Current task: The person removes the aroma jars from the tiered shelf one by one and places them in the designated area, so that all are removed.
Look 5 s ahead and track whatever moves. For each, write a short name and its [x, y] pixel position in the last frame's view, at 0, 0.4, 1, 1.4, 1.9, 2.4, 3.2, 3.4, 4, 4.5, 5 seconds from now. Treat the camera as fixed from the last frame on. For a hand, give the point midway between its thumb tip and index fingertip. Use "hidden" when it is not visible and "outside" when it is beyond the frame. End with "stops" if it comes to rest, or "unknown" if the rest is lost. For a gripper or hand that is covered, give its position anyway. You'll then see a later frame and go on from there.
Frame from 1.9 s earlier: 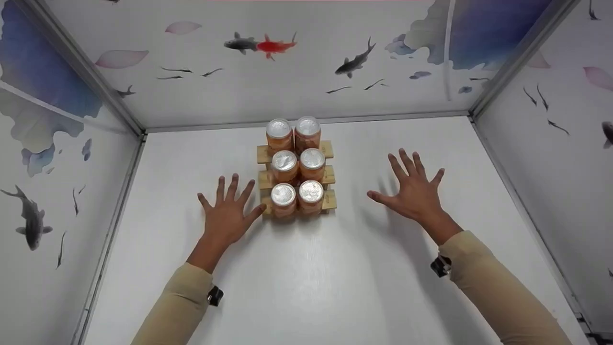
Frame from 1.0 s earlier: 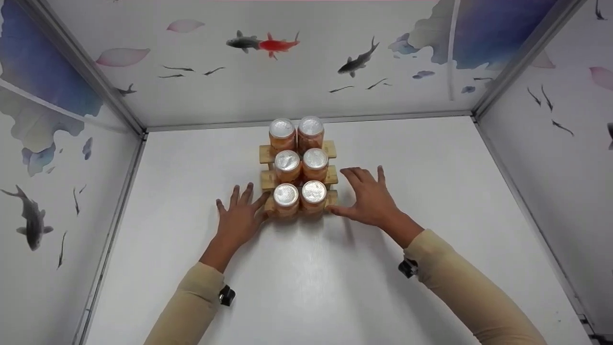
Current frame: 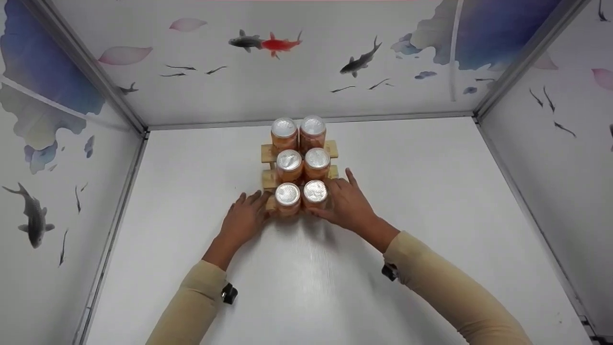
orange jar with silver lid: [315, 196] [317, 197] [342, 191] [358, 182] [367, 176] stops
right hand: [319, 195] [321, 196] [346, 191] [361, 181] [372, 175] [374, 173] [374, 173] [373, 173] [371, 171] [353, 175] [333, 187]

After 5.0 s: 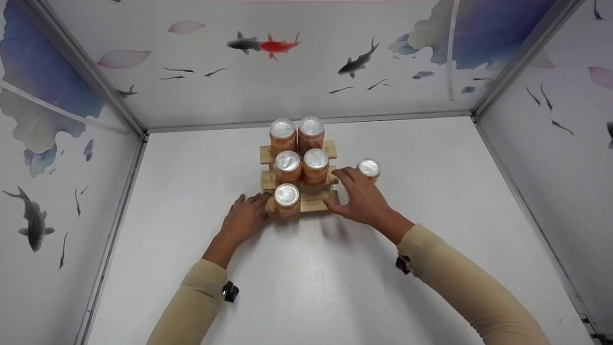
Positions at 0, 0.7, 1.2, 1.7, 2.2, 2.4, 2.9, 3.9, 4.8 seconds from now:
orange jar with silver lid: [287, 200] [287, 200] [287, 200] [287, 201] [290, 200] [293, 200] [306, 200] [339, 192] [359, 192]
right hand: [333, 188] [307, 204] [294, 201] [292, 201] [295, 201] [298, 201] [310, 201] [344, 194] [364, 193]

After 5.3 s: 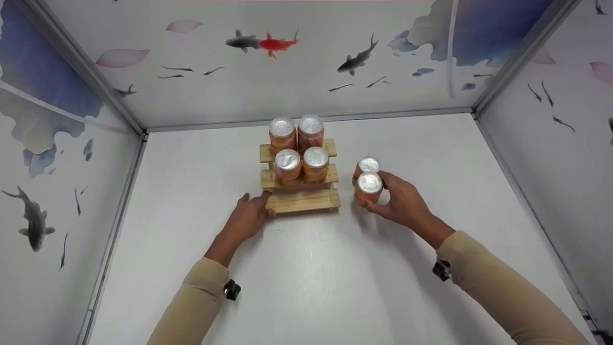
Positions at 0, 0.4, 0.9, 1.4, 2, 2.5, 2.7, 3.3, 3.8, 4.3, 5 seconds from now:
orange jar with silver lid: [368, 190] [377, 188] [386, 184] [391, 180] [394, 172] stops
right hand: [373, 190] [382, 190] [392, 186] [396, 181] [398, 174] [396, 173] [395, 174] [395, 174] [394, 174] [398, 164] [370, 158]

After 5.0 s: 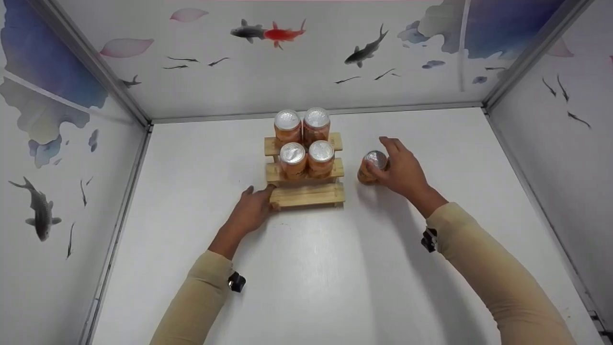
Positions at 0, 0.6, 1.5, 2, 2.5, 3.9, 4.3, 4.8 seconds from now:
orange jar with silver lid: [321, 158] [321, 158] [321, 157] [322, 157] [325, 158] [348, 153] [356, 152] [365, 151]
right hand: [376, 152] [345, 159] [327, 159] [325, 158] [327, 157] [353, 153] [360, 150] [370, 148]

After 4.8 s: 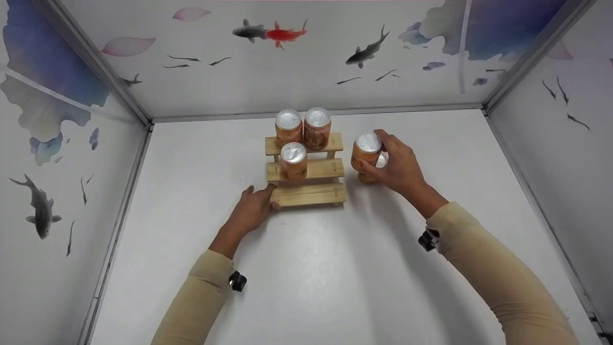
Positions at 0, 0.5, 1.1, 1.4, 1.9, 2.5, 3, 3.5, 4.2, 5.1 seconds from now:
orange jar with silver lid: [366, 151] [376, 151] [393, 149] [400, 147] [411, 146] [424, 146] [433, 147] [431, 155] [425, 164] [424, 167]
right hand: [371, 149] [382, 147] [395, 146] [403, 145] [415, 144] [427, 144] [435, 146] [432, 154] [425, 164] [426, 167]

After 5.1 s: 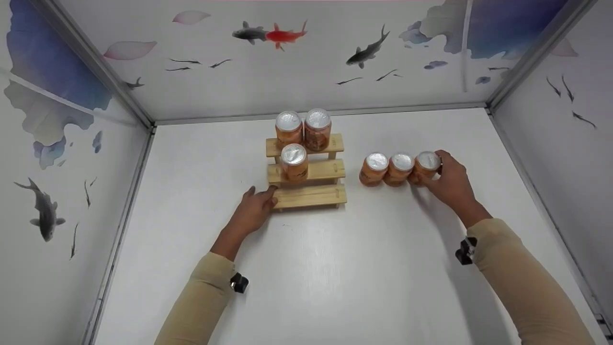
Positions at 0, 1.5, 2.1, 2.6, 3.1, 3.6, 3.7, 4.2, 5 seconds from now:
right hand: [428, 167] [431, 163] [417, 156] [392, 155] [368, 153] [350, 153] [347, 153] [331, 155] [312, 162]

